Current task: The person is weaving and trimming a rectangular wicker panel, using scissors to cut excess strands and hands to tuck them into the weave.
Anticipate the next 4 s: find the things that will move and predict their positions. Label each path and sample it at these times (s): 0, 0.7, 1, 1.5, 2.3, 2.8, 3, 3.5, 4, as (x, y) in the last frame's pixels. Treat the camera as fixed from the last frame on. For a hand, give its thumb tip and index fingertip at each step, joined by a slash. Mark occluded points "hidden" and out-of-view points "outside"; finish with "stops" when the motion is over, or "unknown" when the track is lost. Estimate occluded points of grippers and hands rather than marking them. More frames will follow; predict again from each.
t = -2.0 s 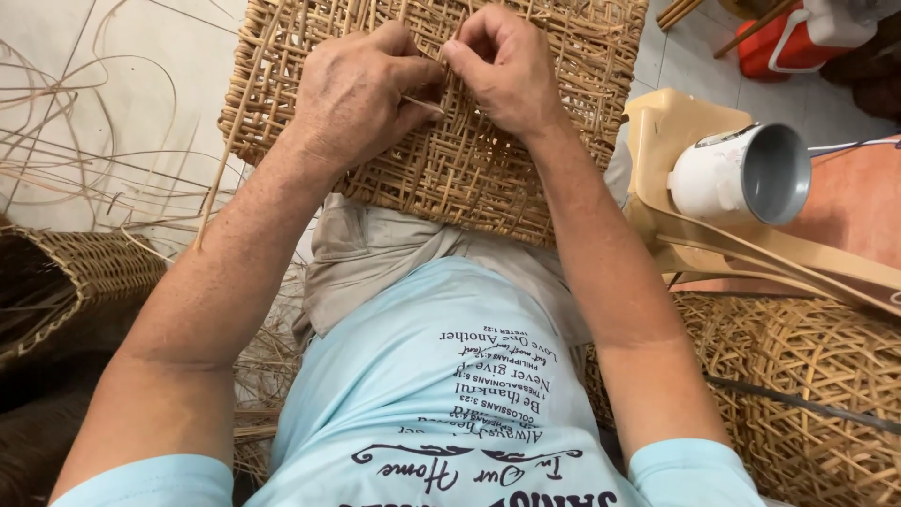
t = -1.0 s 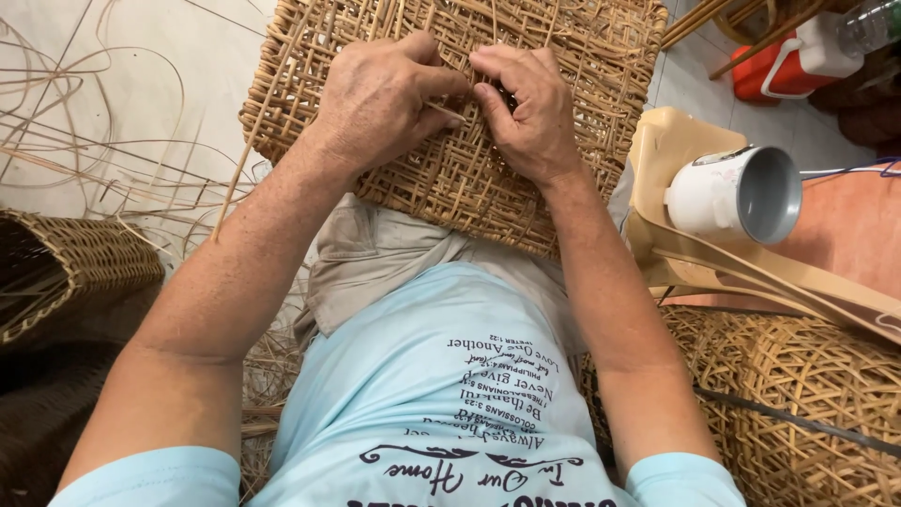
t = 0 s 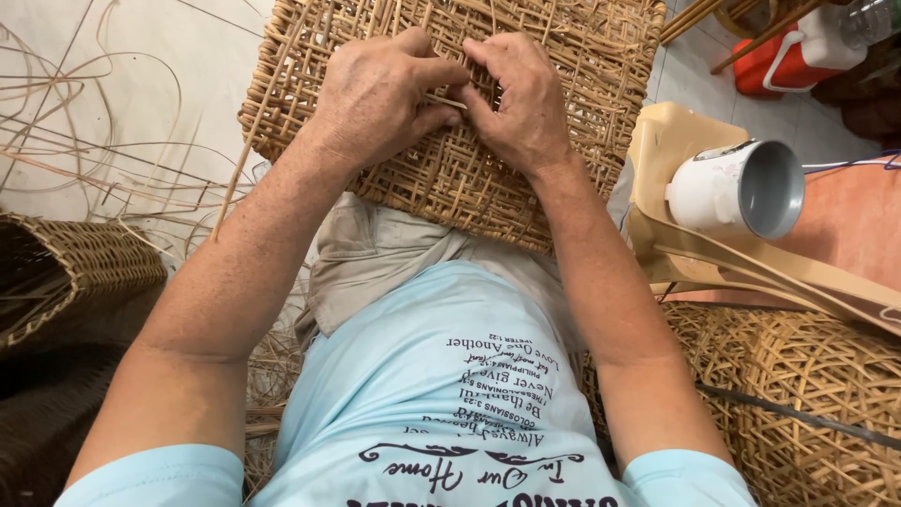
rectangular woven wicker panel: (453, 87) (454, 89) (442, 78) (520, 84) (481, 85) (453, 80) stops
long thin rattan strand: (448, 101) (443, 97) (438, 60) (545, 241) (598, 236) (586, 208) (584, 213) (575, 211) (575, 209)
left hand: (449, 116)/(457, 77) (450, 120)/(447, 81) (449, 81)/(442, 50) (549, 225)/(610, 222) (353, 212)/(408, 157) (479, 185)/(504, 94) (473, 181)/(474, 78) (472, 192)/(486, 101) (438, 67)/outside
right hand: (466, 85)/(467, 43) (501, 72)/(495, 50) (522, 173)/(527, 135) (466, 250)/(472, 225) (626, 219)/(599, 217) (584, 206)/(557, 191) (579, 210)/(554, 195) (568, 210)/(546, 197) (564, 208)/(545, 196)

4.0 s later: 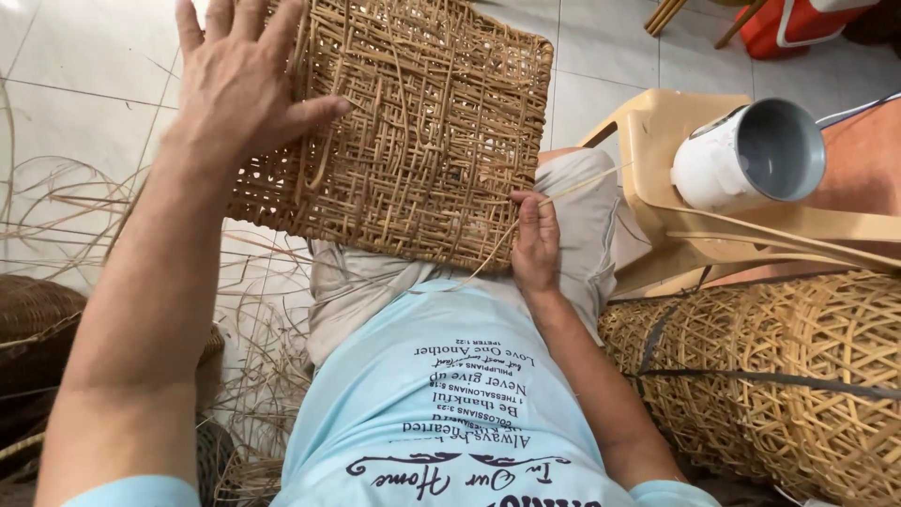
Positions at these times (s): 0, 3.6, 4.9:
rectangular woven wicker panel: (373, 115) (343, 57) (363, 97)
right hand: (529, 204)/(512, 197) (582, 108)/(566, 143) (550, 146)/(546, 143)

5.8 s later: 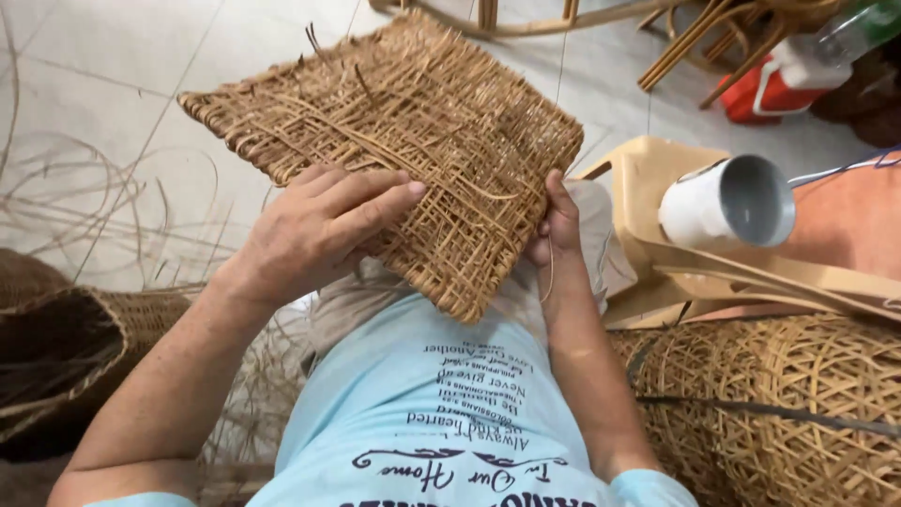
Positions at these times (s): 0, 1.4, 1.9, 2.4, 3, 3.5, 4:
rectangular woven wicker panel: (401, 155) (478, 80) (263, 33) (363, 99) (402, 169) (389, 164) (388, 146)
long thin rattan strand: (550, 253) (588, 197) (558, 226) (592, 208) (573, 291) (572, 296) (548, 317)
left hand: (385, 225)/(416, 187) (378, 133)/(385, 96) outside (198, 121)/(211, 108) (282, 105)/(284, 94) (265, 181)/(271, 143) (251, 152)/(250, 116)
right hand: (558, 175)/(534, 183) (607, 97)/(579, 70) (559, 173)/(543, 157) (610, 162)/(590, 137) (576, 254)/(558, 242) (586, 241)/(567, 221) (564, 234)/(536, 216)

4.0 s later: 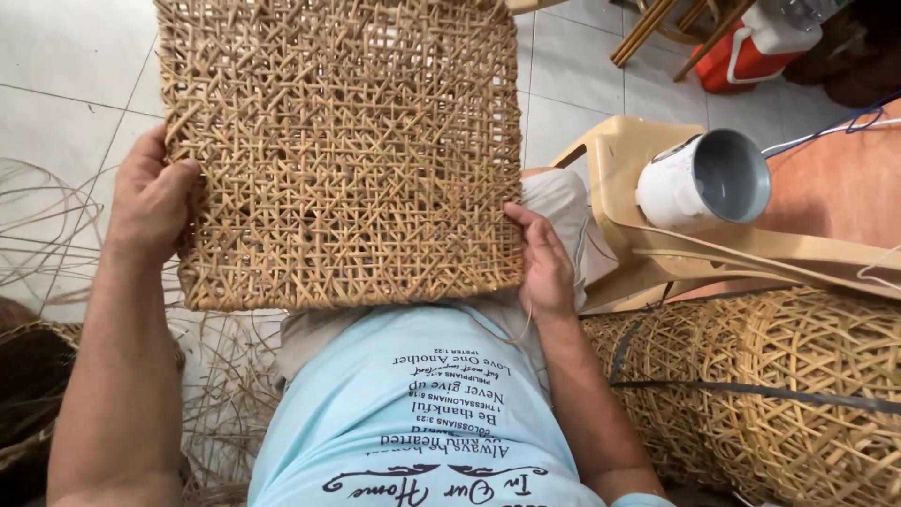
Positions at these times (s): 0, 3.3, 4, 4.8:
rectangular woven wicker panel: (345, 148) (355, 171) stops
long thin rattan strand: (529, 313) (393, 278) (437, 317) hidden
left hand: (195, 169)/(189, 129) (212, 172)/(245, 148) (396, 339)/(425, 331) (441, 403)/(466, 376)
right hand: (539, 226)/(510, 208) (867, 444)/(834, 340) (458, 322)/(444, 321) (475, 381)/(482, 387)

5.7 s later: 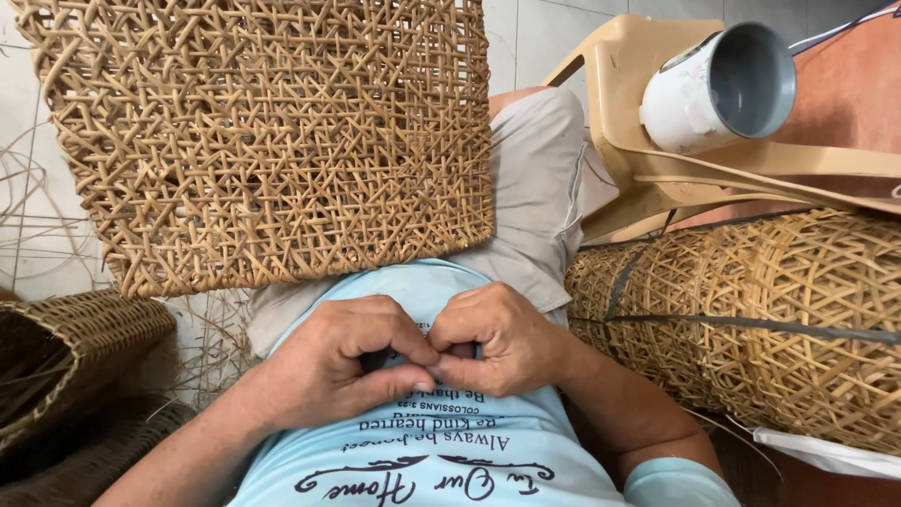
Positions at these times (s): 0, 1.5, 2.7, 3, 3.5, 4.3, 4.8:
rectangular woven wicker panel: (282, 127) (257, 123) (252, 134) (271, 136) (279, 148) stops
long thin rattan strand: hidden (507, 284) (520, 271) (532, 274) (469, 250) hidden hidden
left hand: (425, 388)/(425, 371) (110, 117)/(71, 90) (160, 228)/(99, 195) (179, 231)/(107, 175) (352, 315)/(358, 270) (425, 379)/(425, 352) (423, 369)/(422, 352)
right hand: (438, 374)/(453, 366) (445, 156)/(437, 128) (477, 156)/(465, 121) (480, 159)/(477, 115) (462, 285)/(451, 274) (429, 354)/(446, 348) (431, 346)/(439, 340)

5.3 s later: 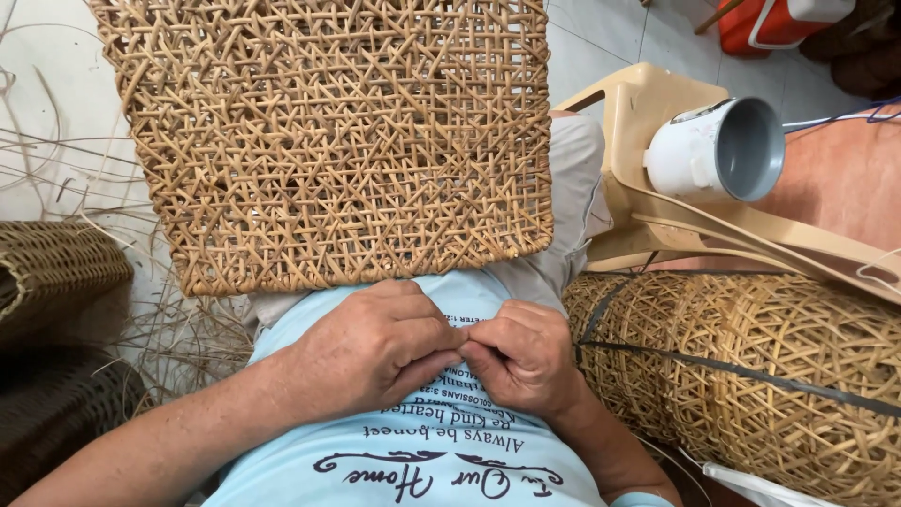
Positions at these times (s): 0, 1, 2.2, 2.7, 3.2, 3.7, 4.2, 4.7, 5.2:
rectangular woven wicker panel: (341, 130) (341, 130) (384, 135) (368, 135) (352, 128) (336, 112) (339, 109) (335, 115) (338, 103)
long thin rattan strand: hidden hidden (555, 212) hidden hidden hidden (560, 323) (572, 330) (481, 288)
left hand: (451, 363)/(453, 349) (399, 173)/(391, 153) unknown
right hand: (457, 344)/(461, 341) (576, 286)/(569, 284) (562, 221)/(545, 218) (550, 246)/(539, 232) (544, 255)/(535, 227) (542, 242)/(539, 212) (539, 224)/(535, 202) (572, 226)/(549, 212) (504, 287)/(492, 294)

